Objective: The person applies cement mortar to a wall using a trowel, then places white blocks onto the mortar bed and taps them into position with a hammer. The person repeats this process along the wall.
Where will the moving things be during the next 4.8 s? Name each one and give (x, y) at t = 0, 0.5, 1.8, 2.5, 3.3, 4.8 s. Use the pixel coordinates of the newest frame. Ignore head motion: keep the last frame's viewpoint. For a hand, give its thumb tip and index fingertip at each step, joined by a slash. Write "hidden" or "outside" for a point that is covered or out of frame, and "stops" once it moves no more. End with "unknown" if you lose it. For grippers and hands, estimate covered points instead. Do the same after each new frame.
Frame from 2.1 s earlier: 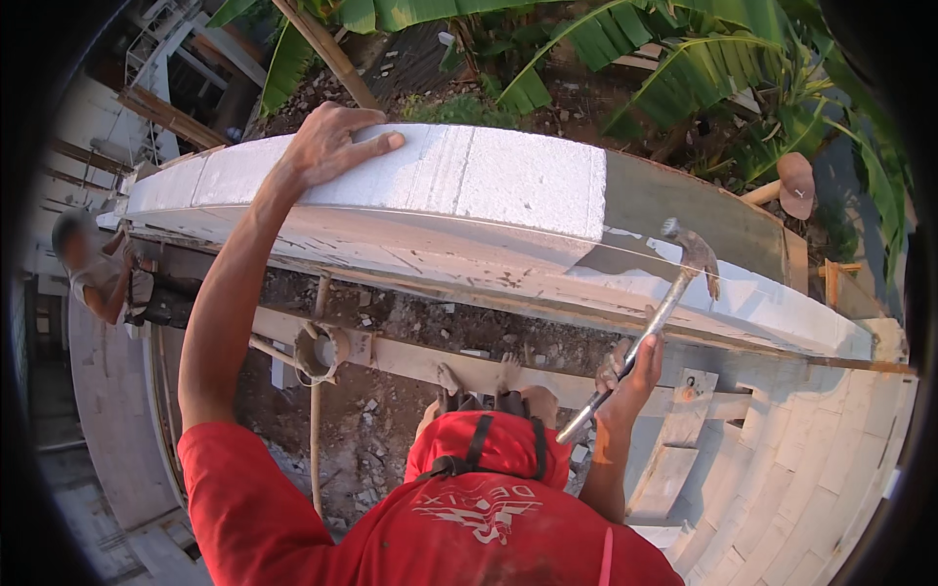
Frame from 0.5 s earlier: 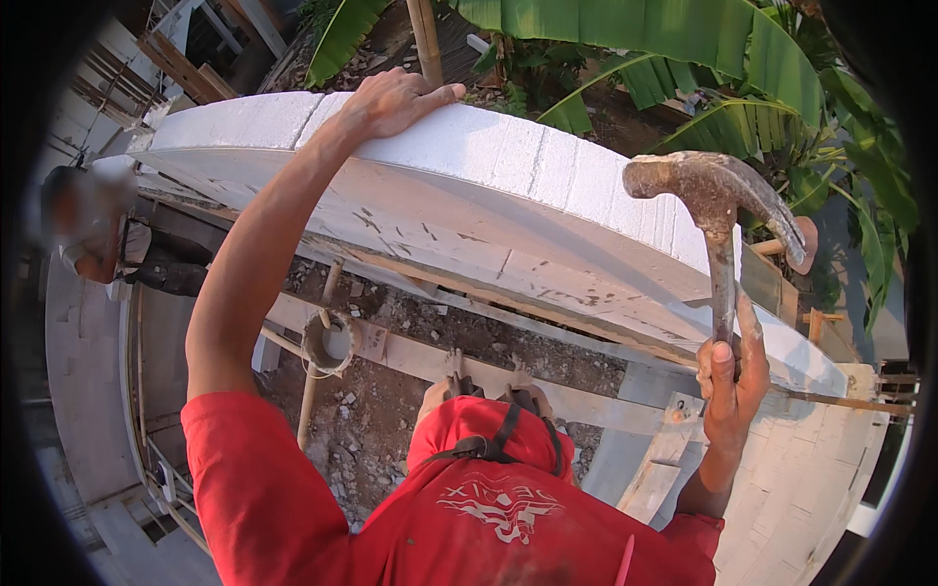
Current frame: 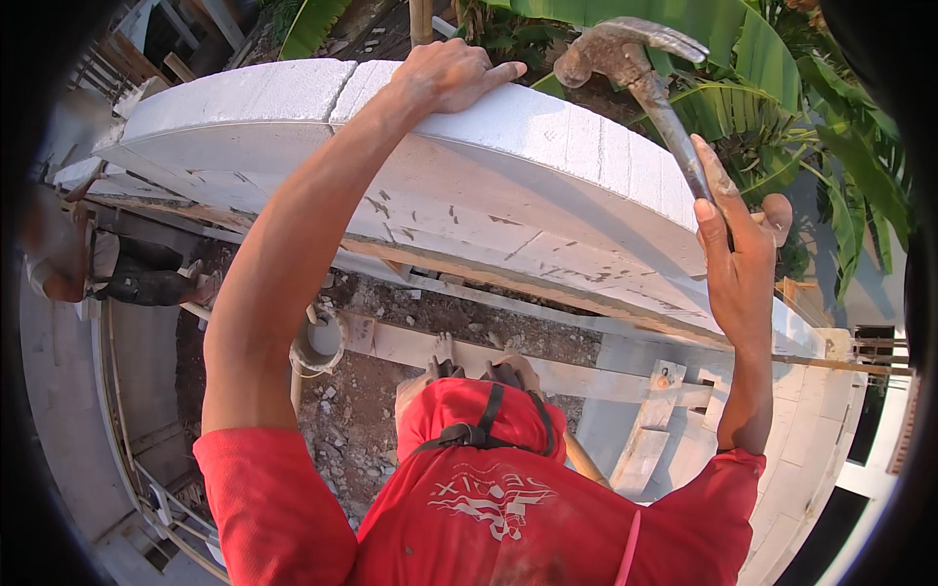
claw hammer with metal handle: (664, 117) (613, 145) (490, 169) (796, 193) (664, 203) (766, 358)
left hand: (521, 72)/(476, 87) (414, 59)/(408, 46) (348, 104)/(363, 60) (475, 170)/(512, 122) (472, 166)/(507, 121) (432, 166)/(447, 106)
right hand: (693, 201)/(695, 157) (648, 211)/(644, 174) (539, 247)/(536, 191) (795, 293)/(807, 250) (679, 296)/(681, 267) (768, 361)/(758, 354)

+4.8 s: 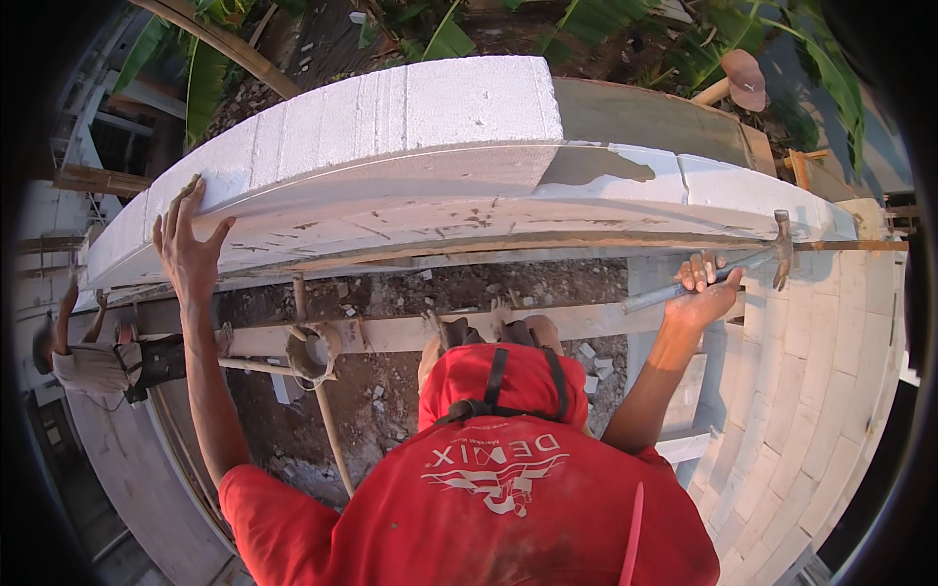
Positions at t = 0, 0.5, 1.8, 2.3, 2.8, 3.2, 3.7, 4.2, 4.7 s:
claw hammer with metal handle: (740, 265) (658, 251) (431, 311) (409, 297) (405, 324) (395, 329) (190, 144) (224, 111) (389, 53)
left hand: (225, 222)/(200, 182) (235, 218)/(209, 176) (179, 235)/(167, 218) (169, 224)/(167, 215) (170, 226)/(167, 214) (172, 226)/(165, 213) (179, 221)/(174, 210) (179, 231)/(165, 213) (206, 228)/(191, 196)
right hand: (745, 269)/(723, 263) (657, 283)/(639, 309) (430, 354)/(452, 371) (415, 345)/(435, 357) (404, 367)/(427, 380) (390, 370)/(414, 379) (206, 204)/(245, 158) (247, 163)/(297, 132) (419, 143)/(488, 109)

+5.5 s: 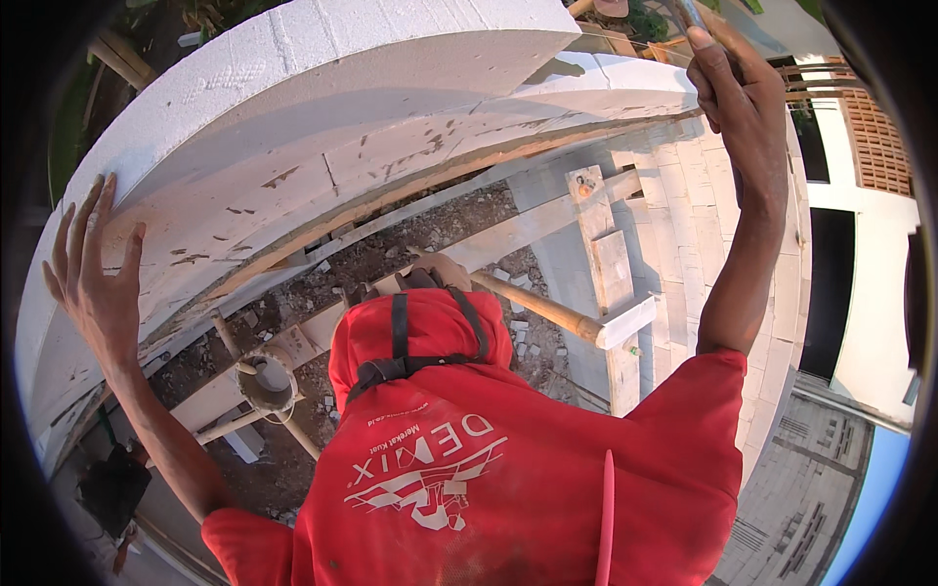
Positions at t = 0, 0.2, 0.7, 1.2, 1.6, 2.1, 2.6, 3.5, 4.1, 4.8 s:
claw hammer with metal handle: (689, 15) (692, 29) (698, 64) (701, 97) (684, 93) outside hidden (99, 106) (220, 36) outside
left hand: (122, 232)/(108, 192) (124, 212)/(107, 169) (165, 177)/(157, 122) (160, 178)/(155, 124) (149, 195)/(138, 140) (114, 259)/(67, 227) (117, 261)/(85, 227) (142, 297)/(89, 287) (377, 394)/(373, 393) (334, 390)/(334, 388)
right hand: (690, 36)/(674, 32) (699, 58)/(684, 60) (707, 125)/(700, 100) (686, 145)/(680, 117) (674, 141)/(667, 113) (657, 49)/outside unknown

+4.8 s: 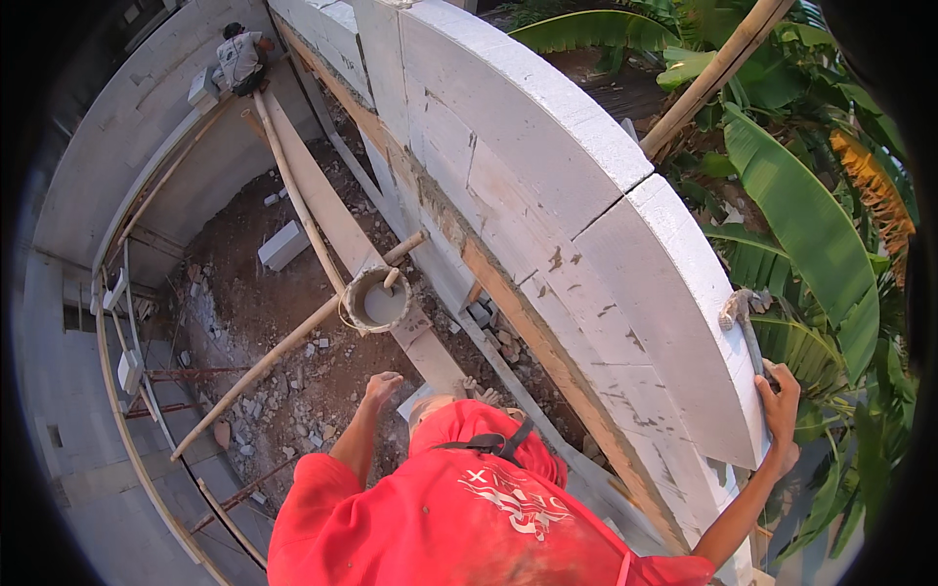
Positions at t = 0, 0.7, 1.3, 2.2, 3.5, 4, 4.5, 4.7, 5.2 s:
trowel with wooden handle: (390, 280) (390, 280) (390, 280) (390, 280) (390, 280) (390, 280) (390, 290) (397, 295) (406, 304)
left hand: (402, 379)/(399, 376) (474, 371)/(462, 322) outside (735, 177)/(712, 144) (360, 294)/(359, 295) (410, 388)/(410, 393) (394, 336)/(390, 338) (395, 334)/(388, 334) (389, 344)/(385, 339)
right hand: (761, 381)/(767, 364) (657, 420)/(661, 404) (615, 430)/(614, 416) (615, 409)/(610, 395) (529, 366)/(535, 363) (446, 297)/(448, 290) (391, 291)/(387, 286) (395, 293)/(396, 289) (434, 302)/(430, 293)

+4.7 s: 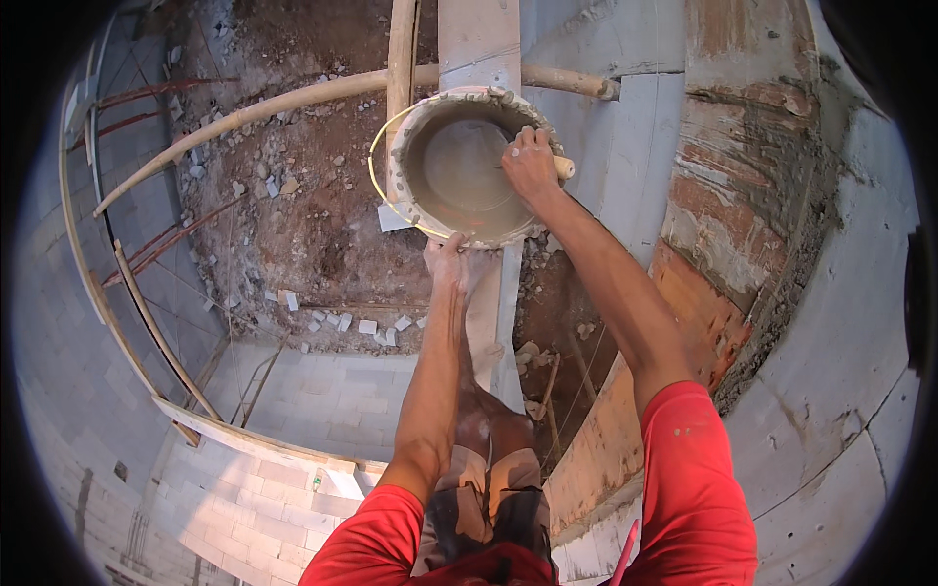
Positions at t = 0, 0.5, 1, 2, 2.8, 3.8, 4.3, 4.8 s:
mortar bucket: (472, 167) (555, 327) outside outside (640, 551) (604, 514) (606, 491) (619, 473)
trowel with wooden handle: (513, 164) (558, 286) (679, 481) outside hidden hidden hidden hidden
left hand: (464, 233)/(449, 214) (470, 359)/(464, 335) (479, 517)/(479, 499) outside (437, 499)/(441, 461) (410, 459)/(410, 423) (419, 433)/(426, 397) (435, 421)/(440, 384)
right hand: (514, 161)/(518, 151) (608, 336)/(614, 308) (678, 519)/(704, 506) outside unknown

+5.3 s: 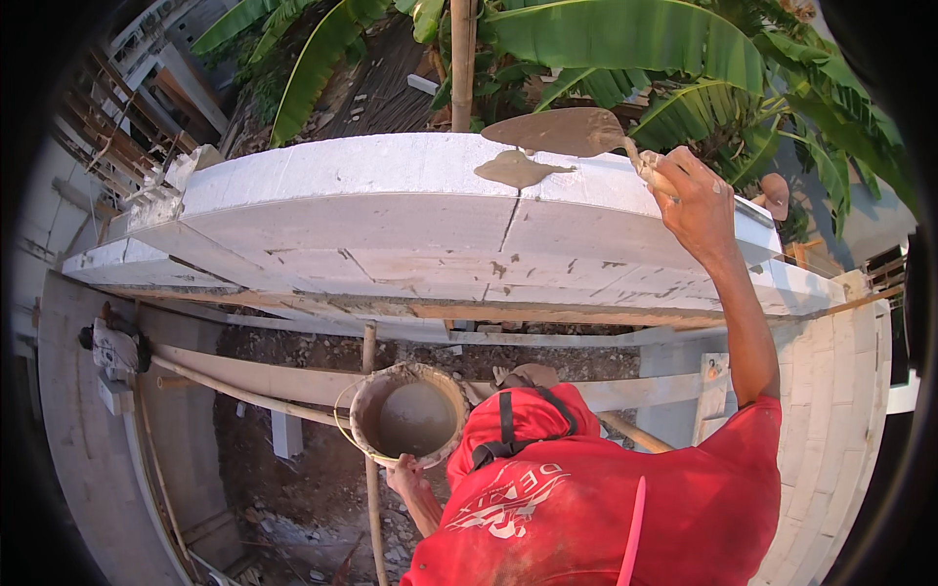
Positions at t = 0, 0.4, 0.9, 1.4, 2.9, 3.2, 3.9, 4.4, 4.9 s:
trowel with wooden handle: (575, 133) (599, 152) (554, 114) (607, 158) (577, 185) (522, 161) (627, 186) (526, 230) (531, 239)
right hand: (658, 190)/(654, 167) (661, 202)/(665, 199) (626, 207)/(622, 172) (653, 194)/(642, 200) (610, 217)/(610, 221) (569, 196)/(587, 207) (665, 242)/(663, 243) (565, 297)/(580, 281) (570, 293)/(582, 278)

